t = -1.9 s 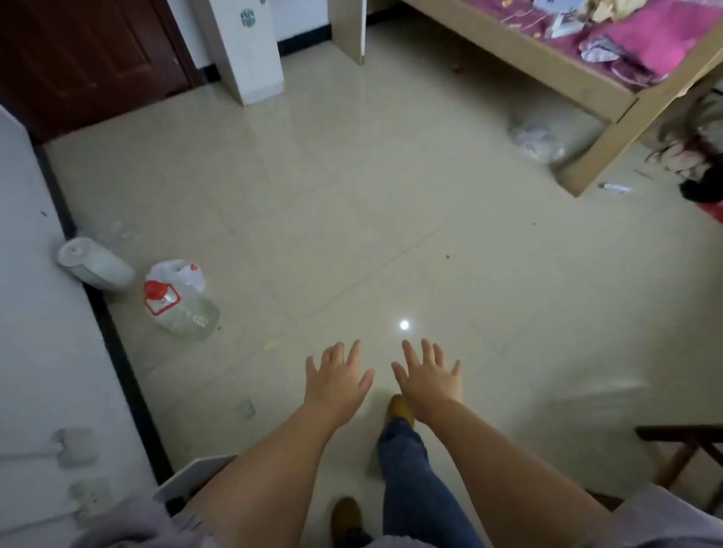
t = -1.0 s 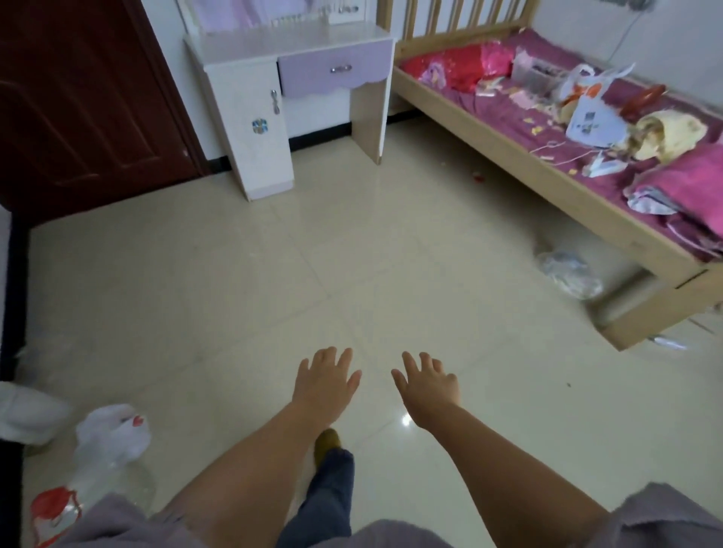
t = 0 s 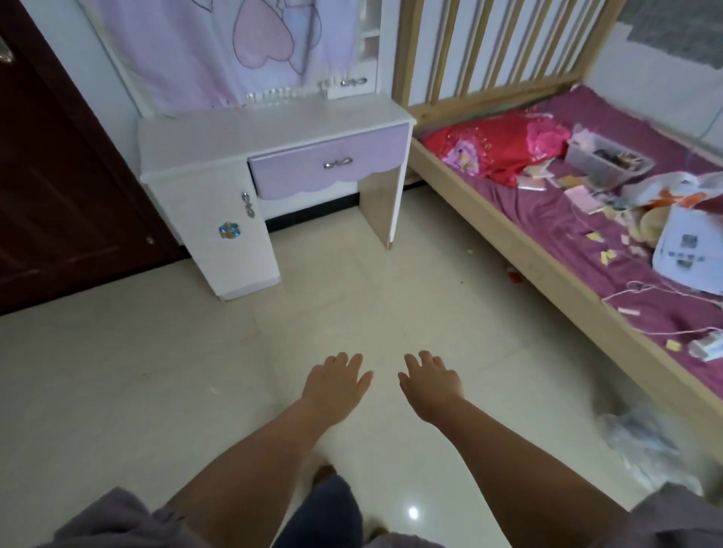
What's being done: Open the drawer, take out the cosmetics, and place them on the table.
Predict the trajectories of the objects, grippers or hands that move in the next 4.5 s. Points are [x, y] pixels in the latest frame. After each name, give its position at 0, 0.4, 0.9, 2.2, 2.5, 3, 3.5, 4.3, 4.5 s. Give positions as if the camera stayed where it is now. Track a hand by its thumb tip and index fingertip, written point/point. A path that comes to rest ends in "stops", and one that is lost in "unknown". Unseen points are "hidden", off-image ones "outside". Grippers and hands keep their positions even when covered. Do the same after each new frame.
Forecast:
lilac-fronted drawer: [331, 162] [331, 162] [331, 162] [342, 165] [345, 174] stops
slim pale pink lip tube: hidden hidden hidden [371, 112] [371, 112] [371, 112] [377, 127] [387, 147] [381, 118]
pale lip balm with black ends: hidden hidden hidden [385, 153] [385, 153] [385, 153] [385, 153] [391, 157] [386, 125]
left hand: [368, 369]/[358, 352] [348, 249]/[341, 243] [341, 183]/[332, 185] [339, 189]/[342, 185] [343, 195]/[343, 198] [353, 193]/[357, 189] [382, 160]/[385, 165] [383, 163]/[382, 164] [376, 134]/[375, 132]
right hand: [403, 371]/[408, 358] [380, 252]/[385, 249] [368, 179]/[368, 178] [359, 181]/[357, 179] [365, 194]/[361, 192] [363, 194]/[361, 198] [400, 156]/[395, 160] [388, 165]/[386, 166] [383, 135]/[381, 135]

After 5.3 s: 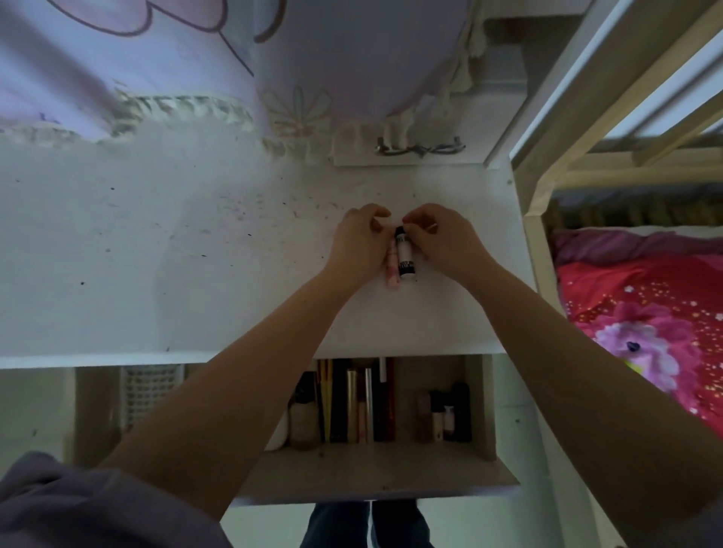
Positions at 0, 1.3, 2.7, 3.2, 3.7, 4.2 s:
red cosmetic pencil: [391, 401] [390, 419] [374, 266] stops
mauve lip gloss: [424, 416] hidden [426, 243] [420, 250] stops
left hand: [387, 225]/[388, 215] [393, 382]/[387, 370] [368, 211]/[367, 214] [358, 257]/[362, 253] [380, 378]/[378, 341] [397, 381]/[401, 357]
right hand: [408, 224]/[403, 221] [419, 404]/[408, 392] [422, 227]/[418, 214] [465, 243]/[450, 238] [436, 402]/[424, 385] [414, 401]/[416, 393]

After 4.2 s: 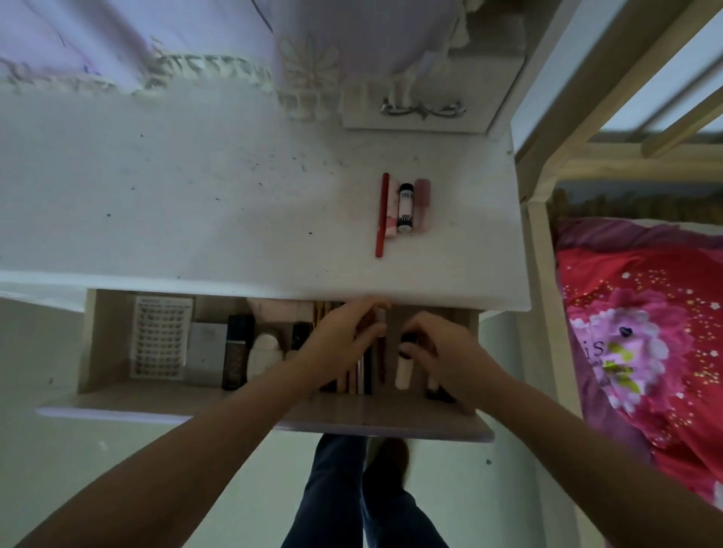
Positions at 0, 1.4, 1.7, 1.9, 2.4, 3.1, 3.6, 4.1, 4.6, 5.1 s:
brown lettered pen with gray cap: [381, 345] [356, 212] stops
small beige concealer with black cap: [406, 363] [424, 210] stops
black eyeliner pen: [368, 369] [368, 369] [368, 369] [369, 361] [329, 241] [346, 207] stops
pale lip balm with black ends: hidden hidden hidden [424, 376] [455, 227] [435, 208] stops
silver cosmetic pen: [360, 375] [360, 375] [360, 375] [360, 375] [360, 375] [360, 375] [360, 375] [362, 364] [315, 232] [345, 215]
navy lipstick tube: [447, 372] [447, 372] [447, 372] [447, 372] [447, 372] [447, 372] [446, 380] [446, 388] [463, 261] [454, 198]
left hand: [384, 325]/[390, 304] [359, 346]/[365, 316] [359, 345]/[364, 315] [372, 332]/[372, 319] [320, 191]/[332, 182] [335, 198]/[341, 193] [357, 347]/[363, 322] [371, 355]/[369, 342] [315, 191]/[320, 184] [350, 172]/[350, 168]
right hand: [399, 344]/[401, 337] [433, 374]/[428, 352] [435, 376]/[431, 357] [423, 375]/[422, 362] [457, 199]/[457, 202] [461, 220]/[454, 221] [439, 358]/[437, 344] [445, 366]/[442, 351] [474, 242]/[468, 243] [466, 186]/[456, 179]

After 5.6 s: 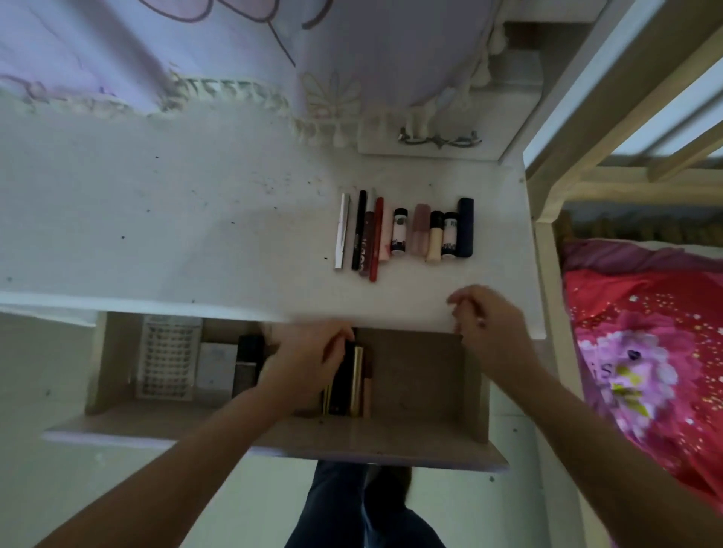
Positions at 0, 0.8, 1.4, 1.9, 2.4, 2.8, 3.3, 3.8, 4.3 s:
gold mascara tube: [357, 381] [342, 370] [320, 231] [331, 227] stops
slim tan cosmetic tube: [367, 390] [374, 396] [342, 238] stops
thin black makeup pencil: hidden hidden hidden hidden hidden [331, 369] [263, 298] [295, 240] [297, 233]
long black sharpened eyebrow pencil: hidden hidden [336, 369] [336, 369] [365, 374] [381, 356] [342, 312] [330, 230] [320, 226]
left hand: [343, 335]/[353, 334] [342, 345]/[347, 326] [322, 184]/[322, 184] [311, 322]/[317, 326] [340, 344]/[342, 322] [332, 345]/[330, 333] [267, 244]/[276, 239] [302, 190]/[299, 191] [293, 328]/[295, 335]
right hand: [459, 302]/[445, 300] [360, 365]/[366, 356] [332, 188]/[343, 183] [342, 336]/[339, 336] [351, 337]/[349, 327] [377, 355]/[386, 350] [327, 297]/[333, 299] [320, 201]/[329, 198] [323, 348]/[327, 354]

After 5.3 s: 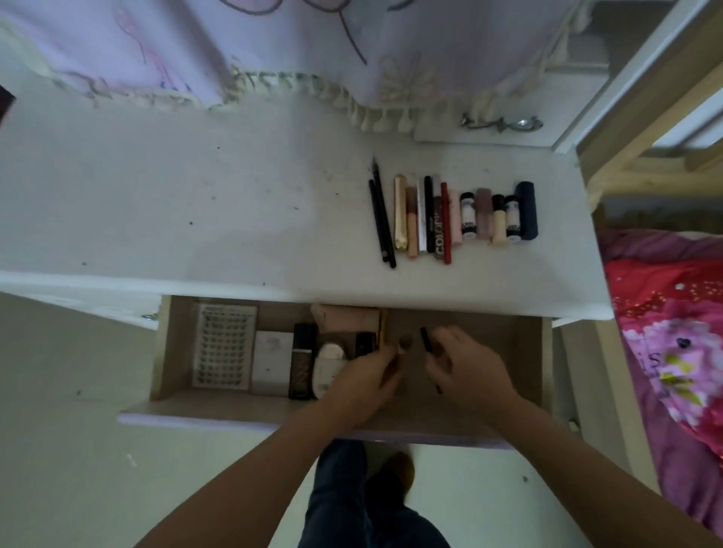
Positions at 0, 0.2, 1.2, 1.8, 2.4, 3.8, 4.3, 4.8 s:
yellow makeup brush with dark tip: [400, 356] [350, 280] [361, 211] stops
slim black makeup pencil: [432, 358] [404, 274] [383, 217] stops
thin yellow makeup brush: hidden hidden hidden [389, 366] [386, 361] [327, 219] stops
yellow makeup brush with pale tip: [382, 330] [382, 330] [382, 330] [414, 353] [431, 368] [347, 205] stops
small black brush with gold ferrule: hidden hidden hidden hidden hidden [390, 363] [433, 356] [390, 294]
beige foundation bottle with round black cap: [365, 345] [365, 345] [365, 345] [365, 345] [365, 345] [365, 345] [393, 372] [320, 324]
left hand: [401, 371]/[402, 362] [358, 287]/[355, 290] [367, 355]/[367, 357] [376, 342]/[376, 348] [384, 343]/[381, 349] [362, 360]/[351, 350] [389, 376]/[375, 358] [328, 349]/[326, 319]
right hand: [424, 356]/[428, 347] [394, 264]/[402, 264] [401, 351]/[405, 354] [411, 344]/[416, 346] [414, 357]/[430, 363] [392, 364]/[402, 372] [426, 359]/[432, 364] [383, 295]/[394, 301]

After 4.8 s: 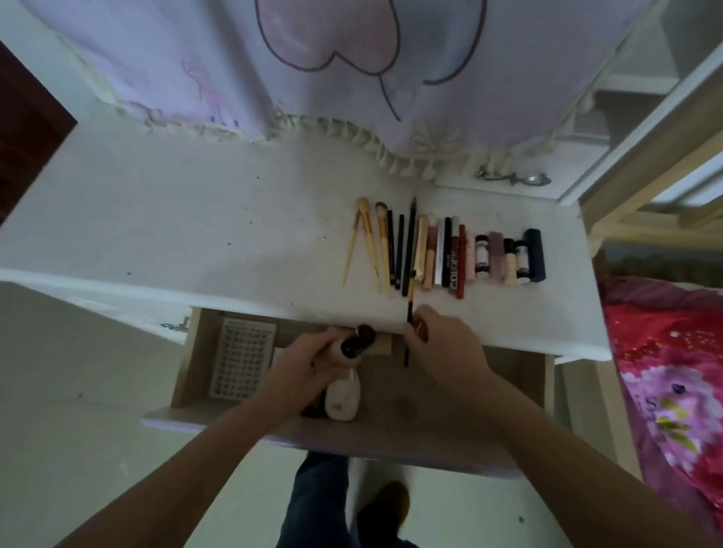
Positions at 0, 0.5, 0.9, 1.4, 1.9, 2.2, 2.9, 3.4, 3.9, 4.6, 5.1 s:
small black brush with gold ferrule: [409, 322] [364, 252] stops
beige foundation bottle with round black cap: [348, 346] [343, 167] [387, 151] stops
dark square foundation bottle: [317, 380] [317, 380] [317, 380] [317, 380] [319, 385] [320, 384] [306, 139] [324, 123] stops
white oval bottle: [342, 395] [342, 395] [342, 395] [342, 395] [344, 392] [348, 395] [342, 143] [348, 135] [349, 144] stops
flat silver makeup palette: [278, 358] [278, 358] [278, 358] [278, 358] [278, 358] [278, 358] [278, 358] [278, 358] [292, 378] [290, 379] [301, 223]
wide peach squeeze tube: [375, 342] [375, 342] [375, 342] [375, 342] [375, 342] [375, 342] [375, 342] [375, 342] [375, 342] [351, 372] [350, 154]
left hand: [348, 369]/[348, 341] [349, 183]/[343, 165] [394, 171]/[389, 155] [313, 337]/[321, 337] [328, 364]/[327, 335] [328, 379]/[329, 352] [310, 141]/[309, 120] [327, 132]/[312, 102] [296, 360]/[309, 342] [291, 364]/[294, 354] [281, 205]/[281, 209]
right hand: [403, 323]/[412, 330] [368, 247]/[369, 261] [377, 237]/[382, 253] [359, 365]/[364, 369] [342, 377]/[346, 364] [345, 383]/[351, 371] [343, 139]/[349, 134] [338, 133]/[352, 105] [372, 370]/[363, 333] [356, 387]/[356, 370] [340, 171]/[344, 163]

